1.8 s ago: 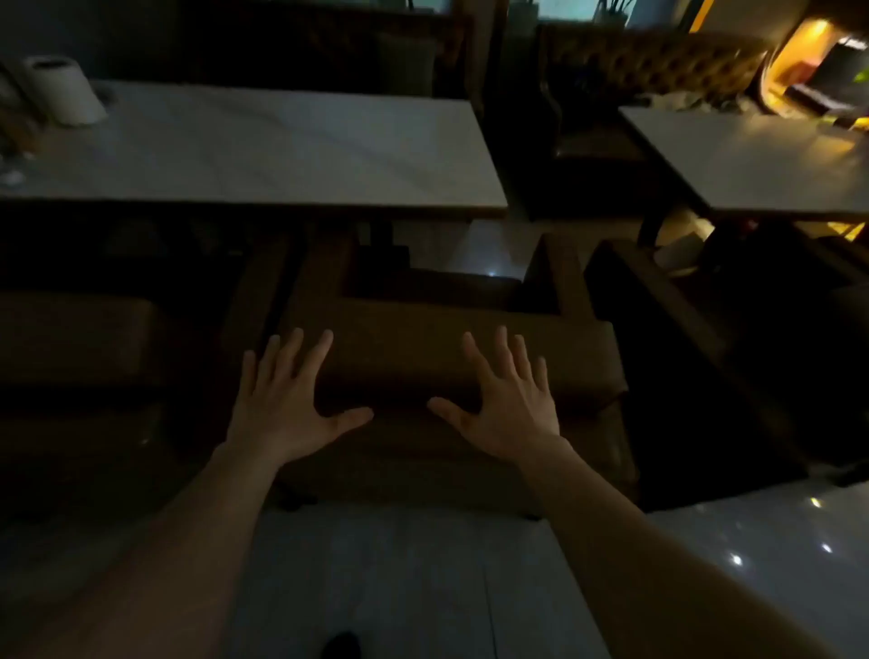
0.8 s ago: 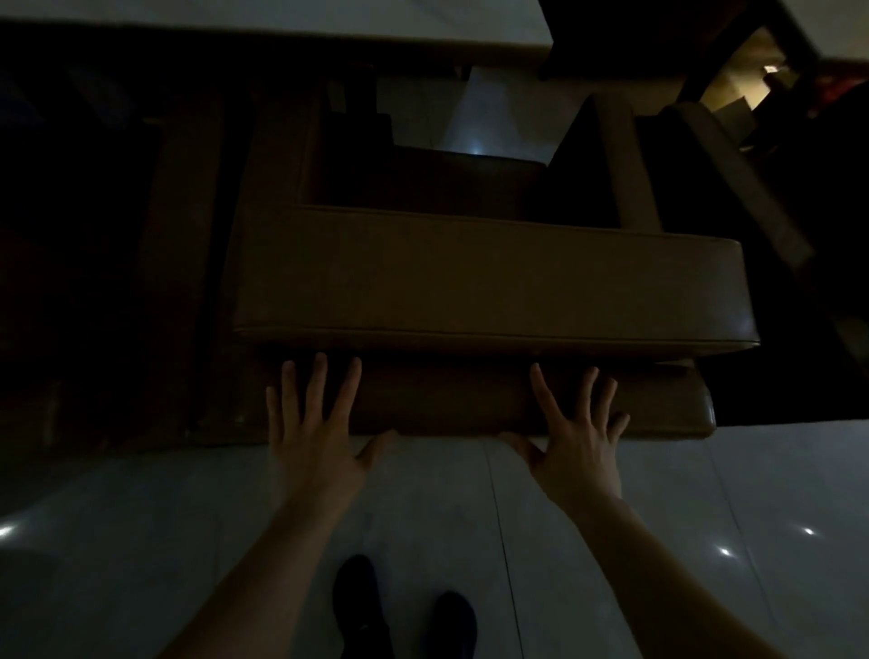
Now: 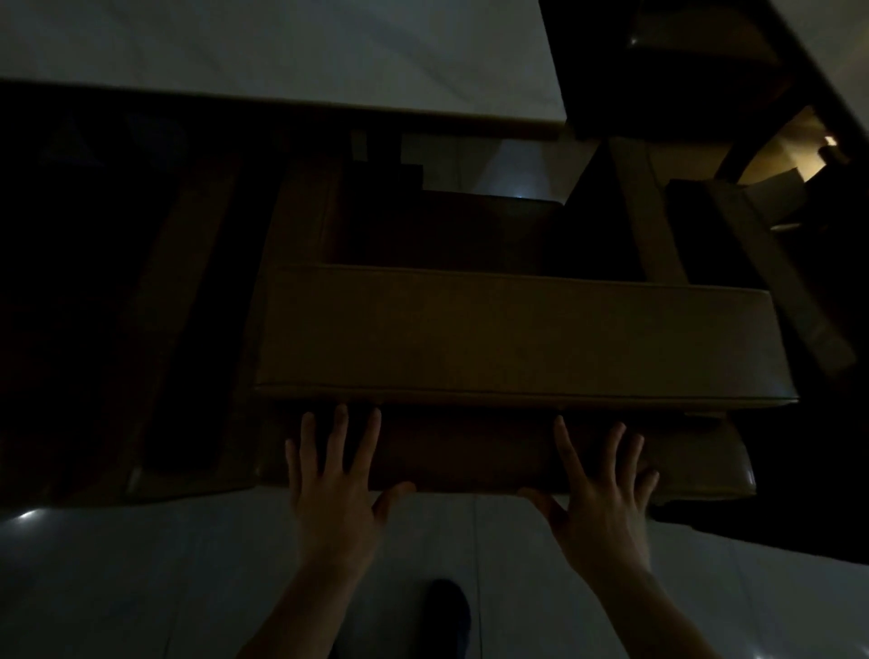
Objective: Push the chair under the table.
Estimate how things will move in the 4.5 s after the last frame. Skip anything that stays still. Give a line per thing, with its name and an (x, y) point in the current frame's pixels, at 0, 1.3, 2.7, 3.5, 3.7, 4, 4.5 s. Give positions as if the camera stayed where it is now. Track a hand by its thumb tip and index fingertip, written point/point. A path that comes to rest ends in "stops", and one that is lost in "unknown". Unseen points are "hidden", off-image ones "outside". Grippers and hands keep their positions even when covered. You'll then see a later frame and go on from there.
brown leather armchair: (516, 340) (485, 303) stops
brown leather armchair: (801, 312) (801, 312) (801, 312) (801, 312) outside outside outside
left hand: (411, 483)/(374, 420) outside outside outside outside outside outside
right hand: (525, 482)/(564, 422) outside outside outside outside outside outside

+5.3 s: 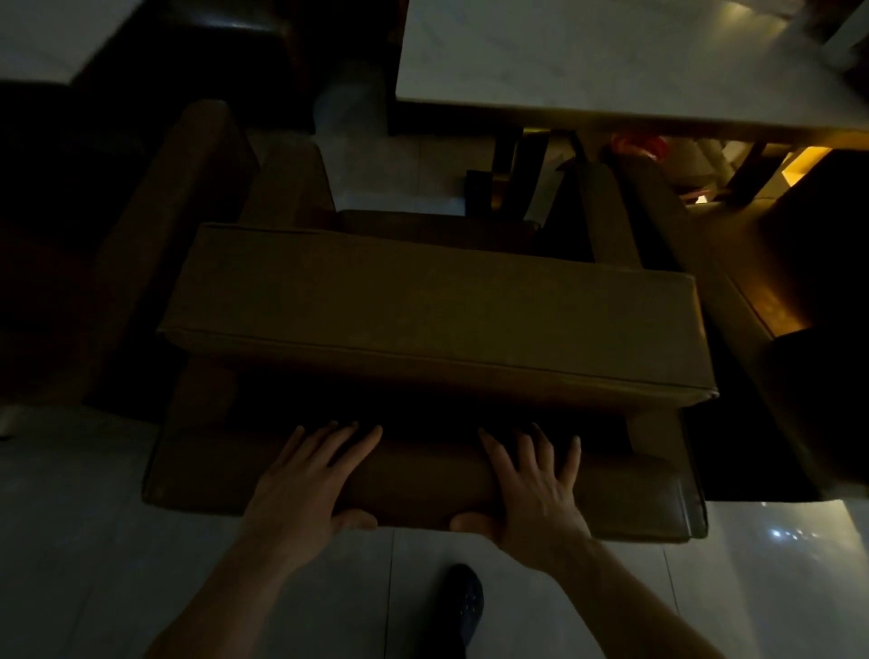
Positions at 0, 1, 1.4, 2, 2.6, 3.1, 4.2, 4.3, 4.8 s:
brown leather armchair: (441, 312) (723, 339) stops
brown leather armchair: (808, 340) (808, 340) (808, 340) (808, 340) (808, 340) (783, 312) (847, 369) (847, 367) (829, 310)
left hand: (381, 515)/(375, 421) outside/(862, 539) outside outside outside outside outside outside outside
right hand: (451, 514)/(485, 424) outside outside outside outside outside outside outside outside

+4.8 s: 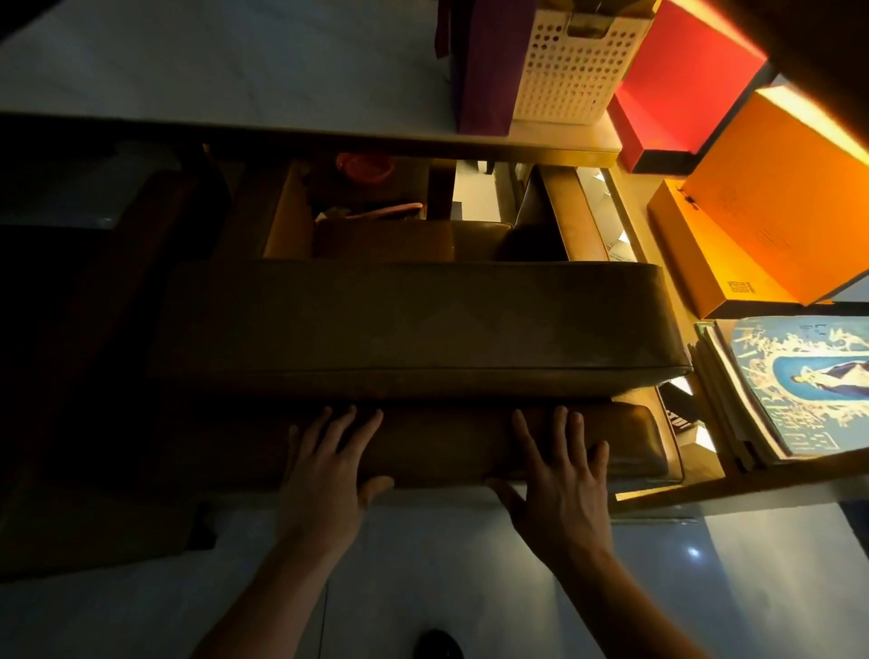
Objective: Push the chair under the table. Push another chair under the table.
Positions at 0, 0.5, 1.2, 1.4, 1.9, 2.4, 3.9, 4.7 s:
brown leather armchair: (68, 353) (68, 353) (68, 353) (68, 353) (68, 353) (68, 353) (68, 353) outside
brown leather armchair: (421, 322) (419, 300) (423, 321) (422, 324) (449, 336) stops
left hand: (391, 476)/(375, 412) (387, 455)/(368, 393) (386, 473)/(368, 410) (387, 469)/(370, 401) (341, 492)/(314, 411) outside outside outside
right hand: (489, 473)/(523, 416) (481, 459)/(513, 399) (481, 474)/(514, 417) (479, 477)/(512, 413) (454, 487)/(472, 418) outside/(77, 471) outside outside

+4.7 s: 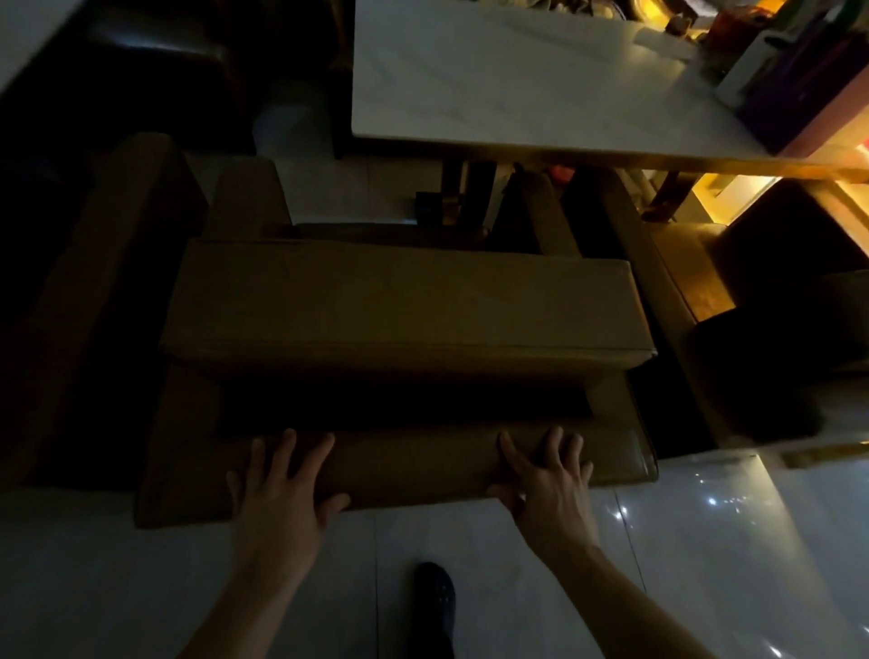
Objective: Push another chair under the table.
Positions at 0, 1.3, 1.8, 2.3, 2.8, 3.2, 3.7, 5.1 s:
brown leather armchair: (407, 302) (403, 259) (405, 255) (411, 249) (409, 242) (407, 254) (418, 274) (173, 281)
left hand: (344, 508)/(327, 449) (351, 462)/(329, 413) (366, 470)/(332, 408) (383, 458)/(340, 406) (375, 455)/(346, 403) (364, 472)/(335, 419) (363, 472)/(334, 415) outside
right hand: (493, 485)/(507, 433) (508, 454)/(509, 406) (492, 463)/(513, 403) (492, 448)/(508, 395) (512, 452)/(520, 402) (508, 471)/(515, 422) (504, 437)/(523, 393) outside

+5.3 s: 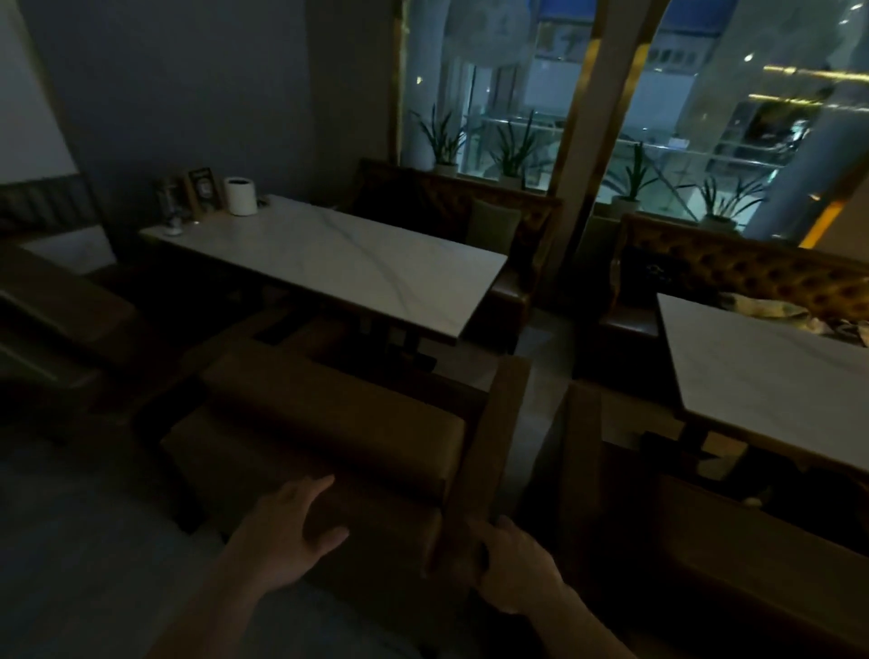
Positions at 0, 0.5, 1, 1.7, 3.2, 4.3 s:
brown leather armchair: (333, 414) (333, 414) (333, 414) (332, 404) (321, 412) (311, 409)
left hand: (351, 524)/(333, 469) (249, 454)/(243, 428) (247, 437)/(250, 425) (251, 457)/(257, 427) (236, 461)/(246, 425) (230, 465)/(241, 432)
right hand: (453, 564)/(463, 520) (314, 493)/(338, 452) (302, 473)/(351, 461) (293, 473)/(344, 455) (278, 481)/(330, 467) (278, 491)/(327, 471)

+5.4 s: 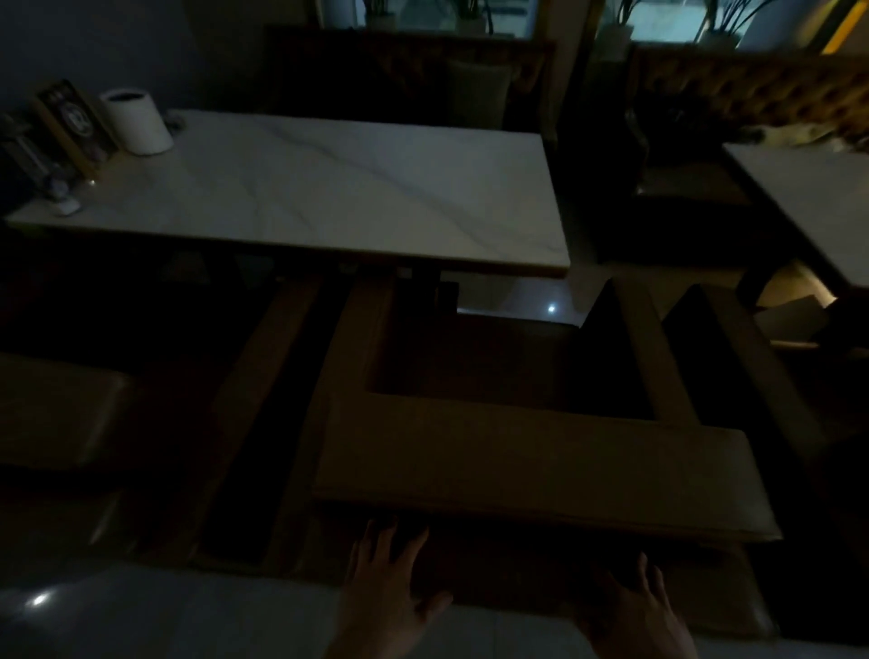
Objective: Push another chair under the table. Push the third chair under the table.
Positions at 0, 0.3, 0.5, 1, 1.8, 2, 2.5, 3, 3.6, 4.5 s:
brown leather armchair: (801, 435) (801, 435) (801, 435) (801, 435) (801, 435) (801, 435) (801, 435) (801, 435) outside outside
left hand: (459, 600)/(424, 520) (468, 594)/(440, 524) (541, 604)/(497, 520) outside/(835, 623) outside outside outside outside outside outside
right hand: (555, 587)/(590, 527) (561, 588)/(591, 531) (621, 606)/(632, 540) outside outside outside outside outside outside outside

